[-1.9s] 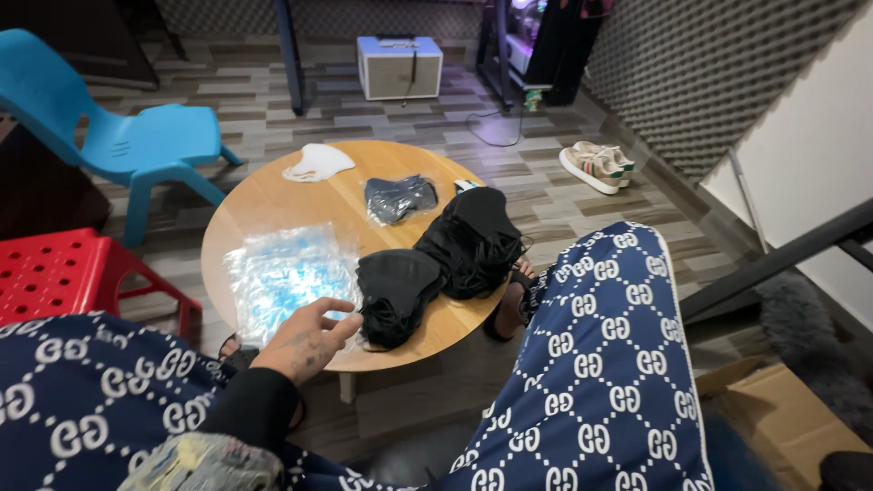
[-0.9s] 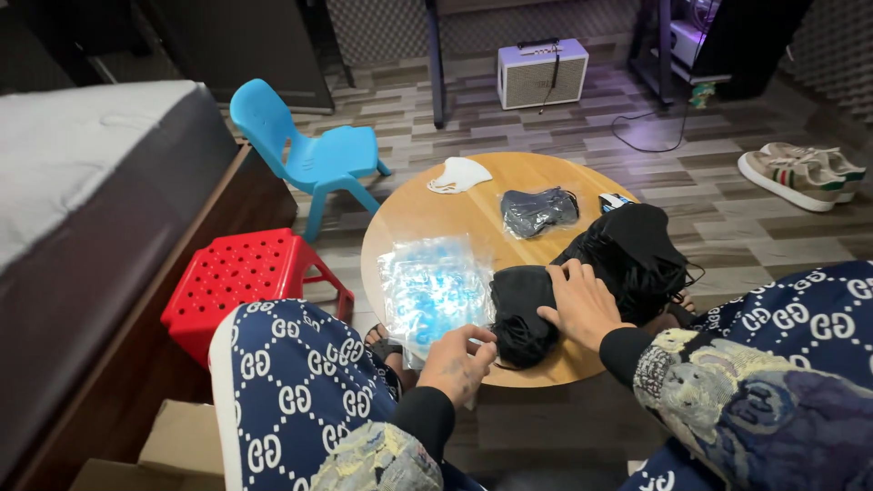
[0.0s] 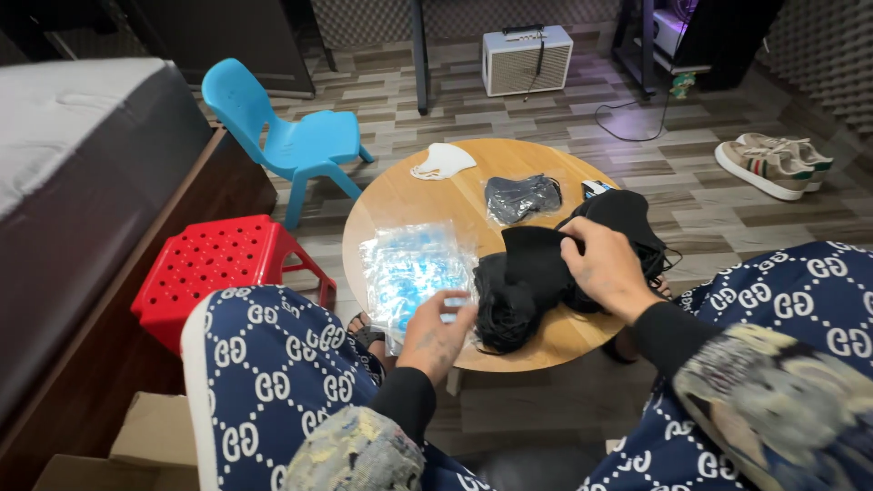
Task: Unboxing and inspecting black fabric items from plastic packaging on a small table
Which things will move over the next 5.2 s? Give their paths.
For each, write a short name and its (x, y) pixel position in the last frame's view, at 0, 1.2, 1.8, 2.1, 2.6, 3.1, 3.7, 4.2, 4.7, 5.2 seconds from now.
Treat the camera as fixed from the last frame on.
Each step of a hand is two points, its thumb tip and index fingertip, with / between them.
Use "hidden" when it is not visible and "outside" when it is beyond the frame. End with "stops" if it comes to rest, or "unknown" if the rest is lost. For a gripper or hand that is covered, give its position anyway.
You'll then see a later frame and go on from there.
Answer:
bunch of black face masks: (536, 262) (480, 313) (478, 315) (482, 306) (488, 314) (504, 313) (523, 314) (513, 315) (467, 307) (469, 311)
black face mask: hidden (510, 274) (518, 282) (541, 268) (509, 317) (509, 311) hidden hidden hidden hidden
left hand: (477, 306)/(473, 296) (487, 294)/(474, 300) (478, 293)/(469, 294) (472, 287)/(473, 292) (485, 285)/(492, 298) (480, 254)/(495, 287) (482, 273)/(490, 265) (516, 288)/(515, 306) (461, 296)/(452, 304) (465, 298)/(451, 307)
right hand: (561, 241)/(556, 236) (534, 301)/(538, 261) (547, 268)/(550, 258) (576, 247)/(567, 240) (533, 296)/(524, 295) (531, 292)/(536, 284) (536, 280)/(524, 294) (520, 276)/(512, 293) (526, 312)/(524, 289) (543, 306)/(556, 279)

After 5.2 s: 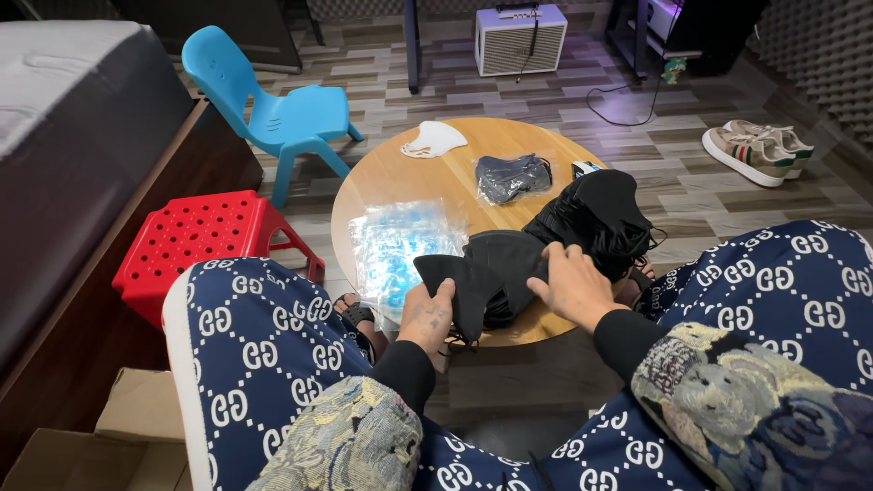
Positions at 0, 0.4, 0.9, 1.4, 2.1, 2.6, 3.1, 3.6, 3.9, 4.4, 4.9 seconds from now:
bunch of black face masks: (460, 288) (464, 289) (460, 286) (470, 284) (503, 289) (515, 283) (508, 285) (482, 287) (468, 286) stops
black face mask: (507, 259) (507, 259) (515, 265) (501, 281) (505, 287) hidden hidden hidden hidden hidden hidden
left hand: (457, 274)/(442, 284) (459, 277)/(445, 288) (455, 275)/(446, 285) (479, 262)/(471, 274) (499, 248)/(488, 277) (467, 244)/(478, 244) (460, 246)/(478, 245) (474, 278)/(467, 293) (462, 272)/(449, 287) (463, 273)/(449, 286) (466, 267)/(454, 280)
right hand: (533, 283)/(547, 257) (541, 279)/(558, 260) (542, 264)/(548, 257) (535, 263)/(527, 260) (519, 262)/(519, 258) (530, 263)/(513, 277) (518, 266)/(513, 290) (508, 256)/(503, 262) (517, 296)/(514, 273) (534, 284)/(548, 265) (554, 252)/(556, 245)

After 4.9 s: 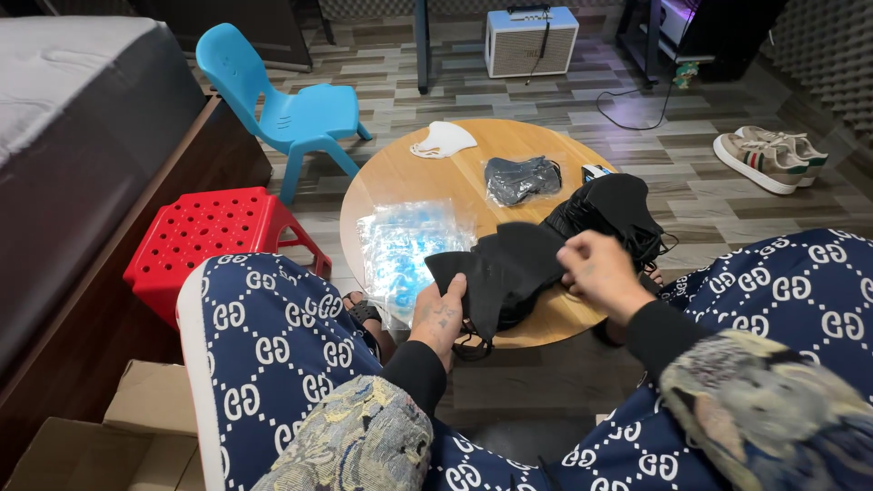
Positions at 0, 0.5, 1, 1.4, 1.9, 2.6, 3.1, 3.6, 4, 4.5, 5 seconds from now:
bunch of black face masks: (471, 285) (470, 277) (497, 286) (508, 287) (519, 286) (505, 293) (477, 287) (475, 286) (477, 289) (475, 279) (488, 293)
black face mask: (525, 258) (521, 276) (505, 282) (510, 287) hidden hidden hidden hidden hidden hidden hidden
black face mask: hidden hidden hidden hidden hidden hidden (517, 259) (517, 259) (521, 263) (584, 250) (506, 291)
left hand: (474, 268)/(461, 281) (480, 258)/(471, 271) (499, 254)/(504, 276) (491, 255)/(487, 274) (469, 248)/(486, 246) (509, 284)/(503, 297) (474, 274)/(457, 288) (474, 275)/(454, 288) (475, 278)/(455, 292) (477, 266)/(463, 280) (494, 284)/(489, 283)
right hand: (562, 255)/(564, 248) (561, 254)/(560, 255) (542, 268)/(542, 272) (543, 256)/(544, 281) (539, 266)/(532, 287) (524, 263)/(518, 279) (529, 283)/(524, 265) (539, 289)/(542, 270) (549, 281)/(561, 266) (618, 234)/(612, 232) (547, 276)/(540, 278)

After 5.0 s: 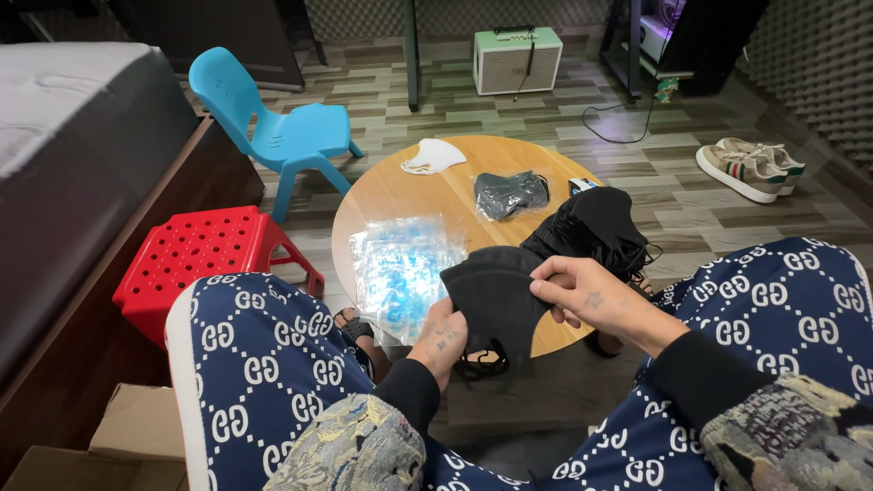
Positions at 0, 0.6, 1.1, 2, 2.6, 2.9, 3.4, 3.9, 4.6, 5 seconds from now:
bunch of black face masks: (480, 306) (500, 301) (507, 309) (512, 301) (475, 303) stops
left hand: (486, 297)/(481, 295) (470, 241)/(484, 277) (504, 277)/(501, 297) (473, 262)/(490, 260) (472, 292)/(462, 306) (470, 291)/(452, 304) (459, 295)/(441, 306) stops
right hand: (538, 288)/(531, 289) (541, 287)/(536, 286) (524, 277)/(518, 282) (529, 273)/(519, 293) (525, 285)/(521, 283) (525, 314)/(520, 288) (535, 301)/(540, 292) (547, 290)/(551, 285) (542, 294)/(542, 291) (550, 283)/(549, 273)

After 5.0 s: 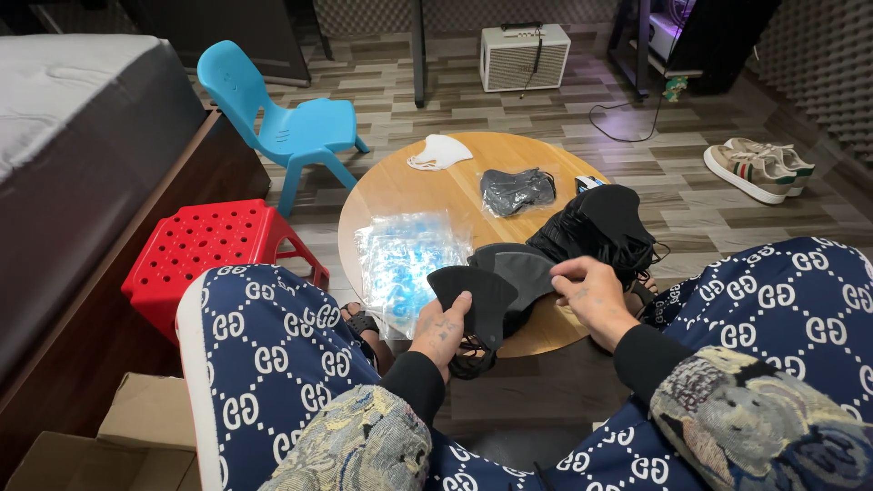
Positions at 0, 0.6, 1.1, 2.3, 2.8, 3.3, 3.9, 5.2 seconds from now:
bunch of black face masks: (475, 297) (469, 289) (497, 297) (516, 293) (473, 291) (466, 294) (463, 294) (488, 303)
black face mask: (524, 277) (520, 291) (505, 292) hidden hidden hidden hidden hidden
black face mask: hidden hidden hidden hidden (512, 271) (512, 271) (512, 271) (499, 297)
left hand: (469, 292)/(452, 304) (483, 274)/(471, 289) (506, 271)/(507, 294) (469, 250)/(489, 249) (466, 279)/(456, 296) (451, 285)/(437, 302) (455, 287)/(437, 304) (493, 285)/(497, 293)
right hand: (554, 281)/(554, 271) (563, 267)/(549, 265) (535, 281)/(543, 280) (530, 272)/(517, 286) (525, 273)/(523, 277) (517, 302)/(516, 273) (537, 303)/(549, 286) (529, 281)/(533, 275)

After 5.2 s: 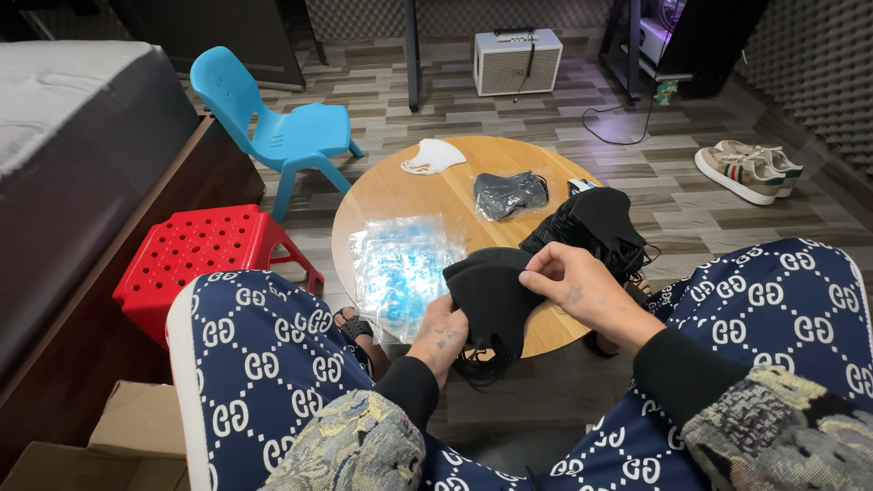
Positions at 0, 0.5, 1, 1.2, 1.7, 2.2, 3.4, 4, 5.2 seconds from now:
bunch of black face masks: (483, 306) (496, 302) (510, 299) (509, 299) (500, 302) (462, 295) (461, 292) (476, 302) (507, 298)
black face mask: hidden hidden hidden hidden hidden (509, 271) (516, 282) (493, 296) (507, 295)
left hand: (488, 288)/(492, 295) (477, 241)/(487, 278) (467, 251)/(476, 253) (463, 259)/(480, 253) (505, 286)/(507, 305) (462, 288)/(450, 305) (468, 285)/(451, 302) (480, 284)/(485, 294) (461, 248)/(469, 249)
right hand: (523, 283)/(528, 278) (524, 278)/(530, 266) (526, 267)/(513, 278) (523, 270)/(509, 288) (514, 266)/(506, 277) (511, 300)/(507, 276) (548, 281)/(549, 270) (522, 274)/(517, 265) (526, 268)/(514, 286)

